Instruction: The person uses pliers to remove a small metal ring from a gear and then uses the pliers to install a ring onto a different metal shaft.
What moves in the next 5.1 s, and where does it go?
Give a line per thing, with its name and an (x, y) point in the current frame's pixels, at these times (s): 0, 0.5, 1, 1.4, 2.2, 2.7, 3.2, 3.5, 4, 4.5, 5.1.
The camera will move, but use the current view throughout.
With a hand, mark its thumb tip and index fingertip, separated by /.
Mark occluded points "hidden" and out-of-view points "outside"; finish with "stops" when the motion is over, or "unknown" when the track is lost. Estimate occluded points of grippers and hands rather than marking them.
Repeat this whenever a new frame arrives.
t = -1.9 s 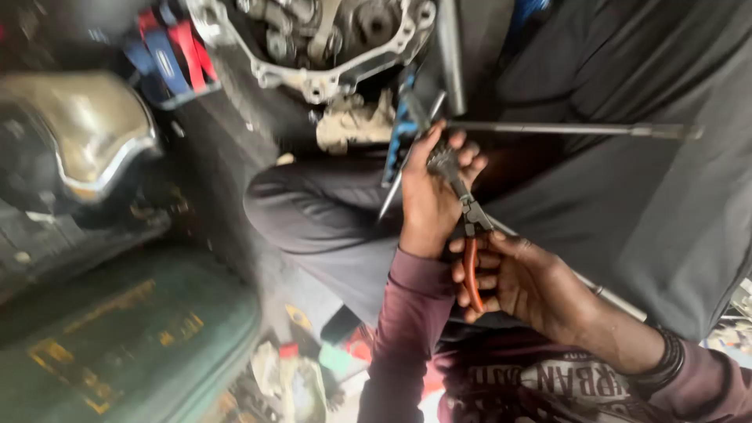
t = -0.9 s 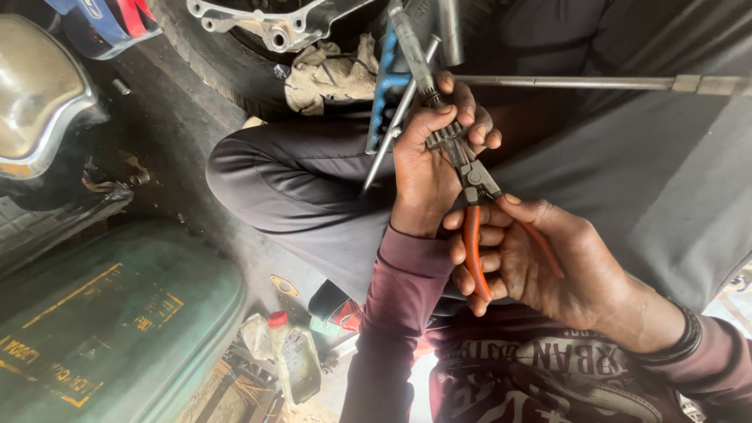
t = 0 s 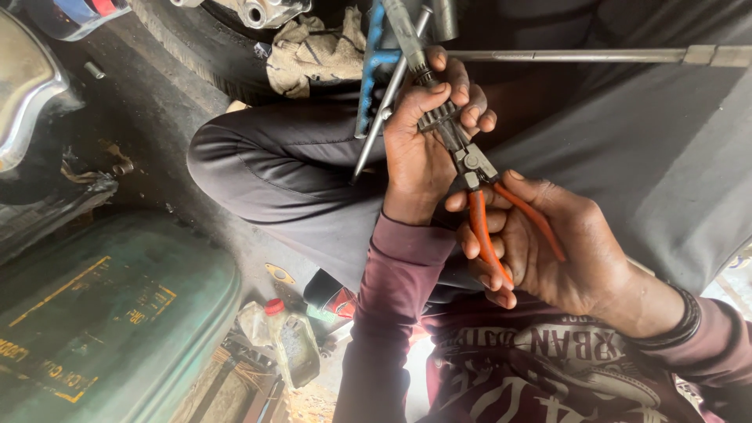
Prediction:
orange-handled circlip pliers: (484, 182) (479, 181) (477, 177) (468, 176) (471, 181) (485, 177) (479, 189) (473, 196) (462, 172) (468, 158) (471, 159)
metal shaft with gear: (435, 107) (433, 106) (435, 101) (428, 102) (439, 99) (448, 96) (444, 89) (449, 76) (422, 79) (422, 80) (427, 84)
left hand: (438, 90)/(441, 72) (439, 85)/(442, 71) (443, 84)/(440, 67) (436, 83)/(432, 68) (446, 75)/(446, 61) (452, 69)/(453, 61) (452, 70)/(453, 50) (462, 63)/(462, 42) (424, 41)/(432, 43) (424, 48)/(430, 42) (435, 59)/(432, 51)
right hand: (515, 167)/(450, 208) (509, 166)/(447, 208) (507, 163)/(446, 206) (498, 163)/(440, 206) (489, 150)/(434, 205) (512, 145)/(444, 203) (499, 281)/(434, 208) (503, 221)/(448, 210) (511, 161)/(439, 201) (521, 143)/(451, 189) (521, 150)/(453, 184)

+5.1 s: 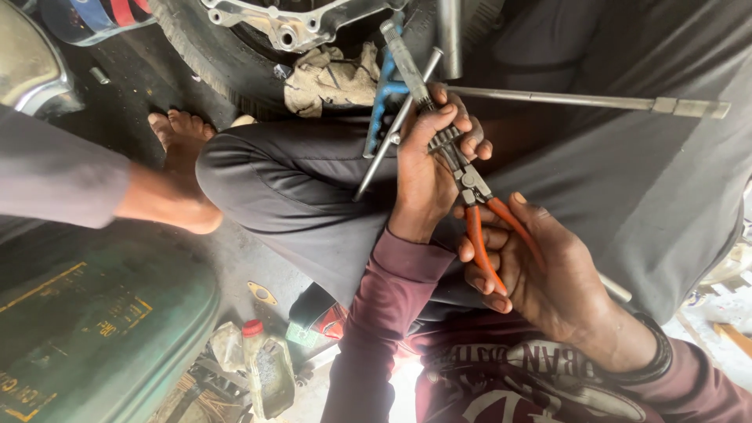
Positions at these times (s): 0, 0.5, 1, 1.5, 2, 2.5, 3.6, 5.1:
metal shaft with gear: (438, 129) (438, 128) (428, 131) (434, 138) (447, 129) (454, 128) (447, 123) (447, 121)
left hand: (447, 109)/(444, 102) (445, 107)/(445, 98) (433, 111)/(428, 100) (438, 117)/(435, 113) (452, 107)/(449, 98) (458, 104)/(456, 96) (447, 97)/(446, 92) (446, 91)/(453, 105)

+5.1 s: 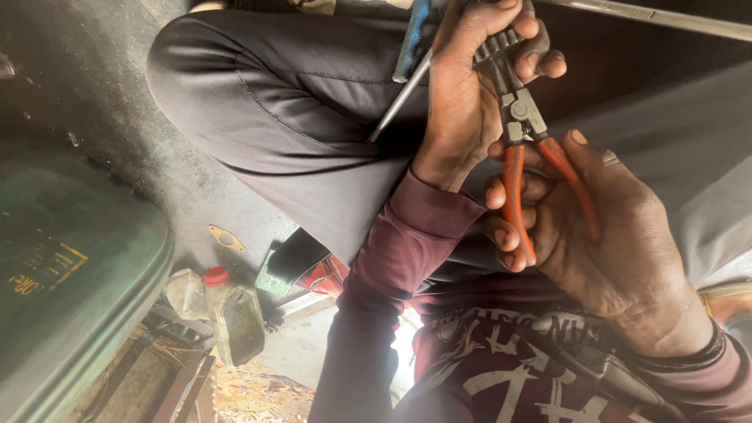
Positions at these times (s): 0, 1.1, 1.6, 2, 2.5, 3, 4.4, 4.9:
orange-handled circlip pliers: (525, 133) (523, 131) (531, 121) (509, 133) (519, 130) (531, 128) (510, 133) (538, 131)
metal shaft with gear: (497, 42) (493, 41) (489, 38) (486, 40) (491, 40) (500, 44) hidden (523, 55)
left hand: outside/(510, 21) outside/(511, 38) outside/(512, 36) outside/(505, 39) outside/(515, 34) outside/(524, 33) unknown
right hand: (579, 134)/(493, 158) (578, 126)/(500, 156) (586, 120)/(513, 158) (570, 129)/(479, 160) (585, 126)/(490, 158) (601, 124)/(519, 149) (559, 134)/(483, 155) (600, 128)/(506, 156)

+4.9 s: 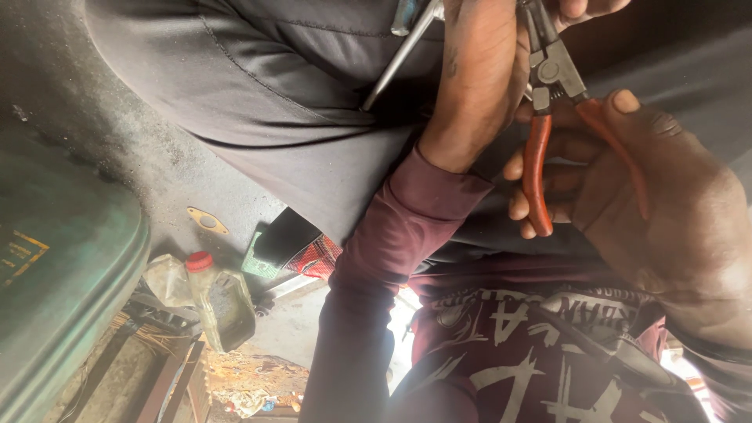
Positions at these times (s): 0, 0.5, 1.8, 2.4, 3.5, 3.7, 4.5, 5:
orange-handled circlip pliers: (558, 98) (575, 90) (590, 75) (584, 73) (569, 88) (567, 87) (567, 88) (585, 83)
metal shaft with gear: (537, 12) (557, 9) (570, 4) (565, 1) (542, 8) (541, 8) (548, 6) (548, 5)
left hand: outside/(556, 0) (537, 6)/(572, 1) (513, 10)/(526, 4) (498, 6)/(512, 2) (516, 20)/(522, 22) (518, 11)/(523, 15) (447, 46)/(454, 54) (430, 51)/(440, 64)
right hand: (632, 93)/(519, 127) (640, 85)/(538, 113) (656, 70)/(554, 104) (654, 68)/(550, 100) (643, 77)/(547, 106) (635, 77)/(528, 114) (640, 75)/(527, 116) (663, 74)/(539, 114)

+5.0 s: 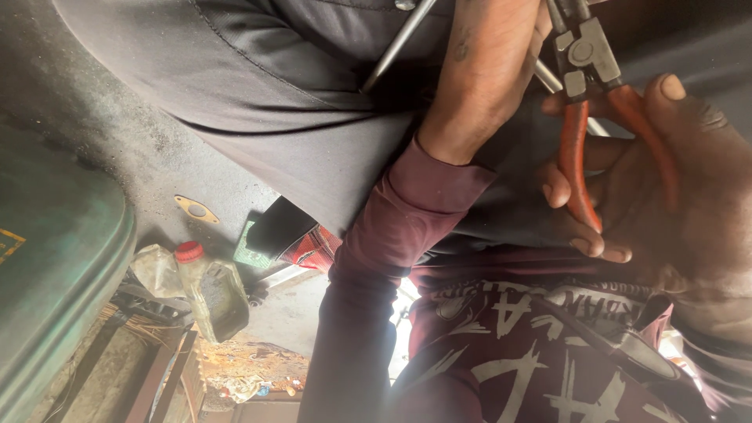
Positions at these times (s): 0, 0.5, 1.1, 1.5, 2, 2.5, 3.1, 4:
orange-handled circlip pliers: (592, 86) (576, 90) (565, 105) (563, 102) (560, 108) (536, 101) (533, 99) outside
metal shaft with gear: (552, 5) (557, 3) outside outside outside outside outside (569, 1)
left hand: (429, 47)/(439, 61) outside outside outside outside outside outside outside
right hand: (674, 79)/(543, 115) (665, 85)/(533, 112) (648, 99)/(542, 130) (642, 97)/(540, 130) (635, 107)/(527, 143) (599, 93)/(520, 116) (601, 95)/(517, 118) outside

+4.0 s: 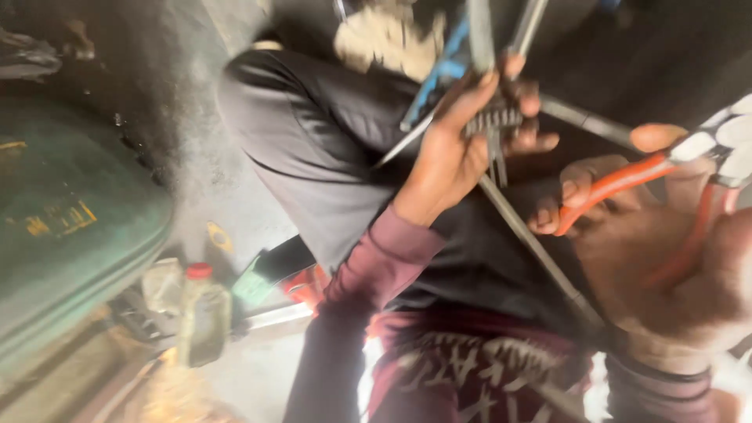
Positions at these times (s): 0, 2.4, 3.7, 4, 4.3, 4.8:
orange-handled circlip pliers: (705, 159) (471, 81) (291, 188) (295, 180) (294, 176) (300, 169)
metal shaft with gear: (491, 113) hidden (251, 87) (258, 85) (260, 86) (264, 89)
left hand: (485, 77)/(520, 63) outside (228, 70)/(222, 51) (235, 65)/(229, 45) stops
right hand: outside/(616, 155) (470, 104)/(437, 102) (329, 186)/(292, 199) (331, 178)/(297, 188) (329, 174)/(299, 185) (336, 174)/(310, 179)

